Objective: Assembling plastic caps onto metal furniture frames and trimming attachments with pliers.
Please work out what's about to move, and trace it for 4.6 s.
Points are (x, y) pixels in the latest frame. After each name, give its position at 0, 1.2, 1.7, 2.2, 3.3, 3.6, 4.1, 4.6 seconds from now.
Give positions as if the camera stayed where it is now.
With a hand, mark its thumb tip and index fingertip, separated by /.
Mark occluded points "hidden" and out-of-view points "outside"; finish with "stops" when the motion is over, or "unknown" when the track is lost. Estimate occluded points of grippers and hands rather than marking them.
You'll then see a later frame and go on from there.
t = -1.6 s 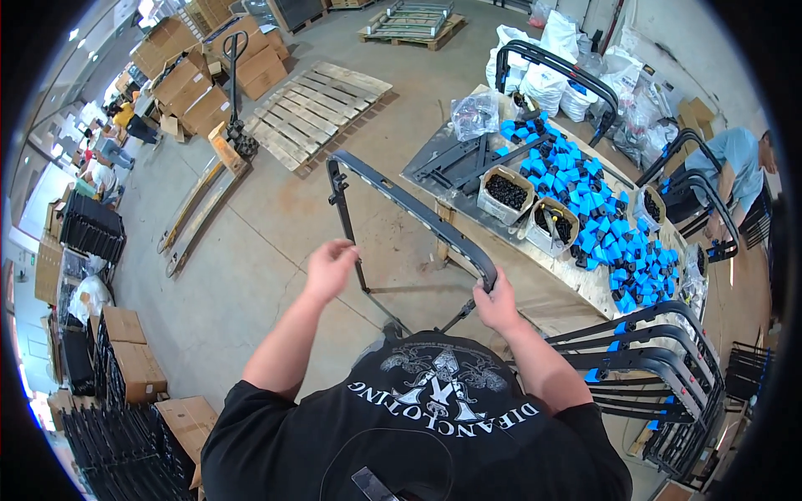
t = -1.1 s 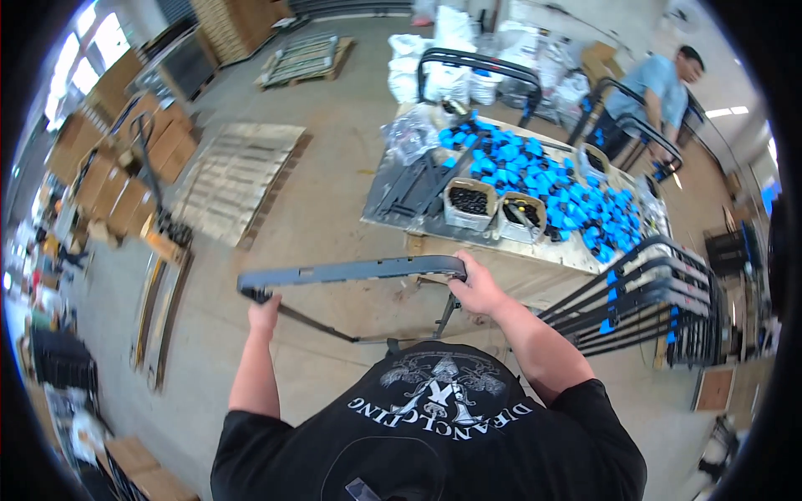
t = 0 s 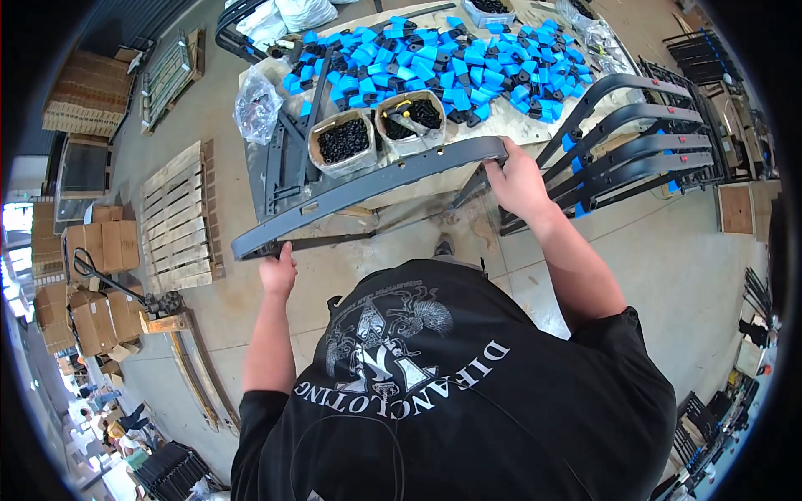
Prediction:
black U-shaped metal frame: (367, 187) (361, 143) stops
left hand: (289, 245)/(288, 257) (297, 234)/(292, 228) (289, 296)/(286, 295) (287, 302)/(286, 299) (322, 253)/(323, 248) (344, 213)/(346, 206) (401, 150)/(400, 141) (404, 135)/(399, 133)
right hand: (489, 157)/(496, 146) (346, 148)/(346, 137) (353, 149)/(357, 145) (344, 156)/(344, 158) (362, 134)/(360, 138) (464, 180)/(467, 192) (509, 219)/(507, 228) (527, 230)/(529, 239)

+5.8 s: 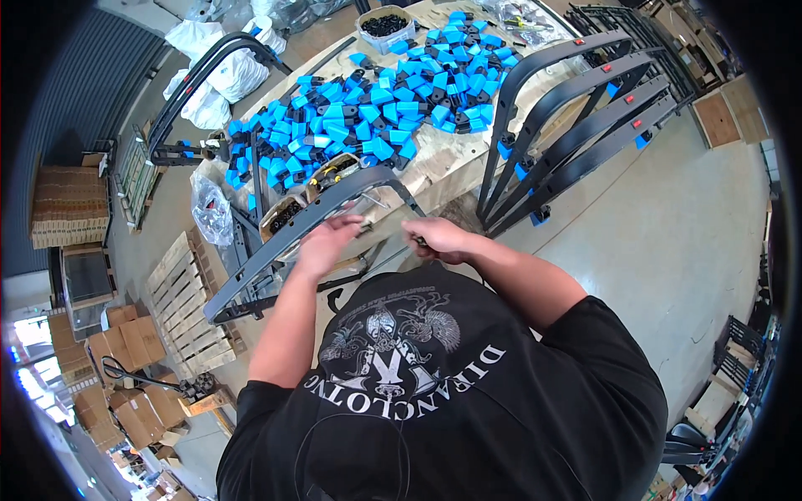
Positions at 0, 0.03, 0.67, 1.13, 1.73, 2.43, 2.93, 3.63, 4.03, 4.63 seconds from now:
blue and black plastic cap: hidden hidden hidden (440, 121) (441, 121) (429, 134) (435, 146) (444, 165) (395, 260) (378, 298)
blue and black plastic cap: hidden hidden hidden hidden hidden hidden hidden (454, 145) (403, 243) (362, 284)
left hand: (353, 224)/(349, 205) (362, 227)/(358, 208) (344, 272)/(345, 270) (338, 305)/(338, 303) (336, 305)/(335, 304) (340, 306)/(338, 306) (343, 310)/(340, 310) (335, 298)/(336, 295) (402, 284)/(395, 241) (364, 302)/(380, 256)
right hand: (405, 227)/(408, 240) (400, 225)/(402, 240) (451, 153)/(446, 164) (446, 111)/(449, 130) (440, 114)/(456, 133) (421, 138)/(441, 142) (423, 114)/(444, 134) (441, 150)/(445, 160) (383, 250)/(396, 254) (364, 288)/(372, 278)

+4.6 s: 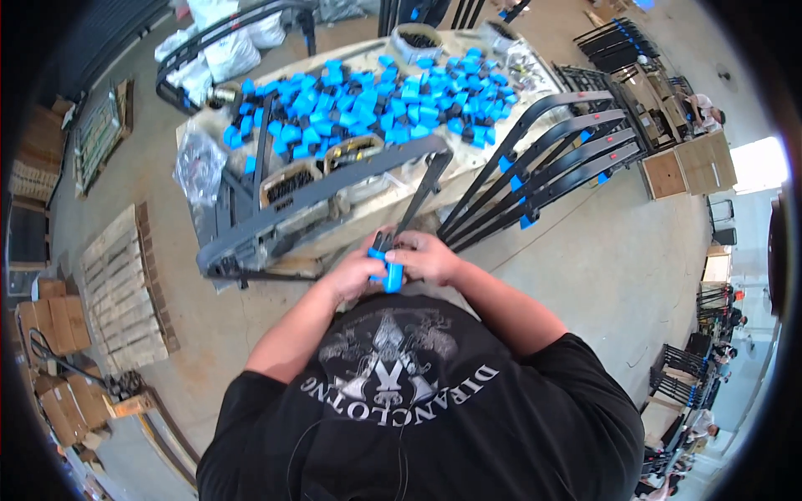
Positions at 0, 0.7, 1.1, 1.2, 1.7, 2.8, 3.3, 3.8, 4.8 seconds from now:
blue and black plastic cap: (392, 272) (441, 244) (434, 230) (434, 232) (431, 230) (432, 218) (433, 210) stops
blue and black plastic cap: (376, 257) (421, 236) (417, 234) (416, 235) (414, 232) (414, 219) stops
left hand: (381, 273)/(393, 233) (437, 241)/(434, 230) (434, 224)/(428, 225) (434, 224)/(428, 224) (430, 226)/(425, 220) (433, 215)/(425, 215) stops
right hand: (388, 255)/(386, 253) (433, 220)/(430, 221) (457, 212)/(448, 212) (458, 210)/(447, 207) (461, 218)/(446, 204) (440, 184)/(434, 203) (432, 183)/(433, 201) (430, 183)/(431, 198) (431, 185)/(427, 197)

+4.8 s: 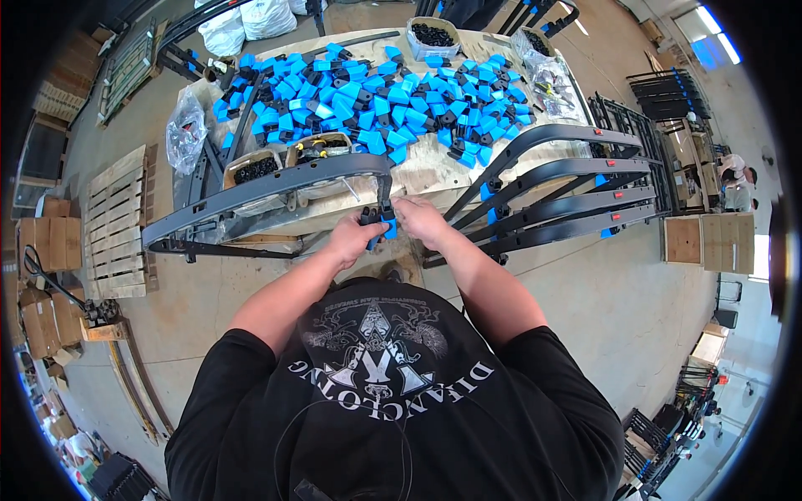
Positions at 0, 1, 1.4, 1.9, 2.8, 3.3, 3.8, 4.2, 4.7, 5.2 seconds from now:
blue and black plastic cap: (370, 227) hidden hidden (358, 245) (357, 245) (361, 248) (360, 245) (362, 245) (361, 242) (359, 238)
left hand: (386, 227)/(384, 224) (385, 251)/(391, 238) (383, 246)/(381, 232) (371, 211)/(371, 218) (376, 213)/(376, 214) (377, 213)/(377, 211) (372, 201)/(373, 216) (372, 199)/(374, 214) (377, 211)/(375, 212) (366, 201)/(367, 202)
right hand: (395, 199)/(389, 211) (407, 211)/(377, 225) (390, 232)/(382, 240) (395, 212)/(400, 210) stops

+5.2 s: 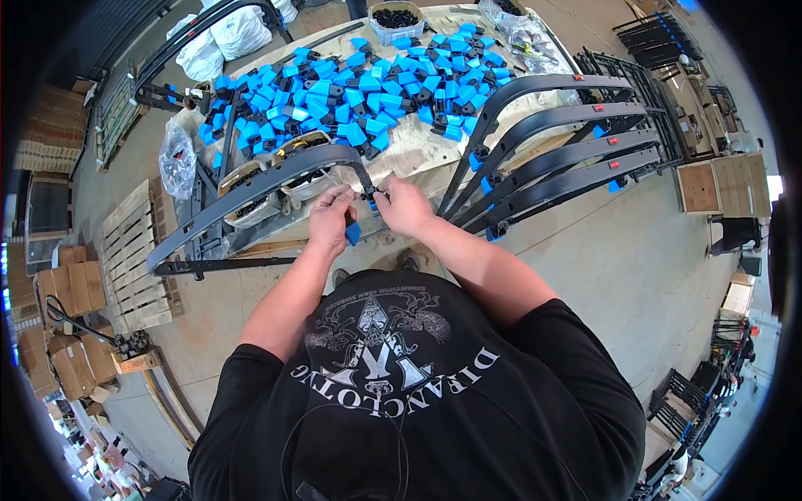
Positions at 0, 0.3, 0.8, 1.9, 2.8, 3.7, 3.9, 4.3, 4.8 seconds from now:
blue and black plastic cap: (352, 229) (356, 234) hidden (278, 283) (218, 303) (216, 283) (212, 283) stops
left hand: (353, 192)/(355, 193) (364, 198)/(362, 198) (363, 198)/(363, 200) (337, 273)/(329, 263) (198, 286)/(200, 287) (207, 270)/(212, 276) (209, 282)/(210, 272) (218, 289)/(212, 270) (217, 290)/(206, 269)
right hand: (379, 197)/(387, 194) (379, 197)/(387, 194) (379, 196)/(386, 193) (315, 238)/(308, 258) (229, 306)/(235, 305) (221, 288)/(224, 272) stops

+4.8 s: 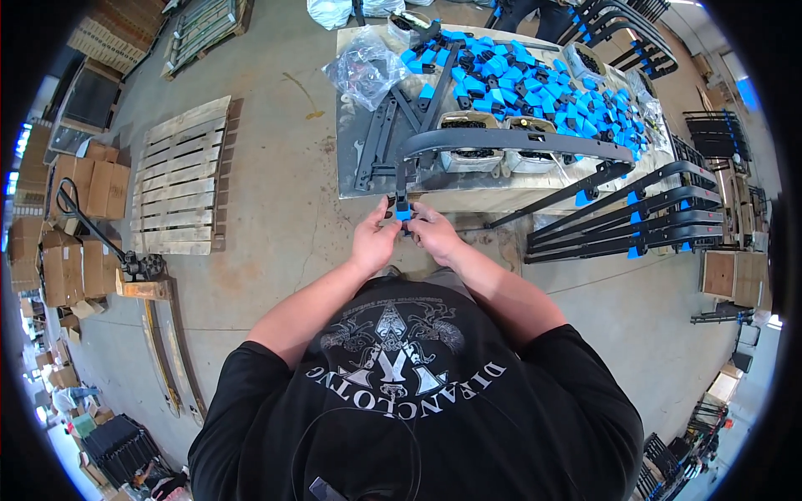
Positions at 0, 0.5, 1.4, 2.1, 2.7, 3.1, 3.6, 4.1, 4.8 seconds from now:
left hand: (397, 223)/(383, 196) (400, 224)/(389, 196) (411, 229)/(407, 219) (395, 213)/(395, 211) (403, 208)/(402, 211) stops
right hand: (407, 223)/(404, 207) (417, 213)/(416, 205) (417, 216)/(409, 217) (413, 196)/(410, 194) (420, 195)/(418, 189) (421, 195)/(418, 191) (419, 194)/(418, 193) (420, 195)/(418, 189) (419, 183)/(422, 197)

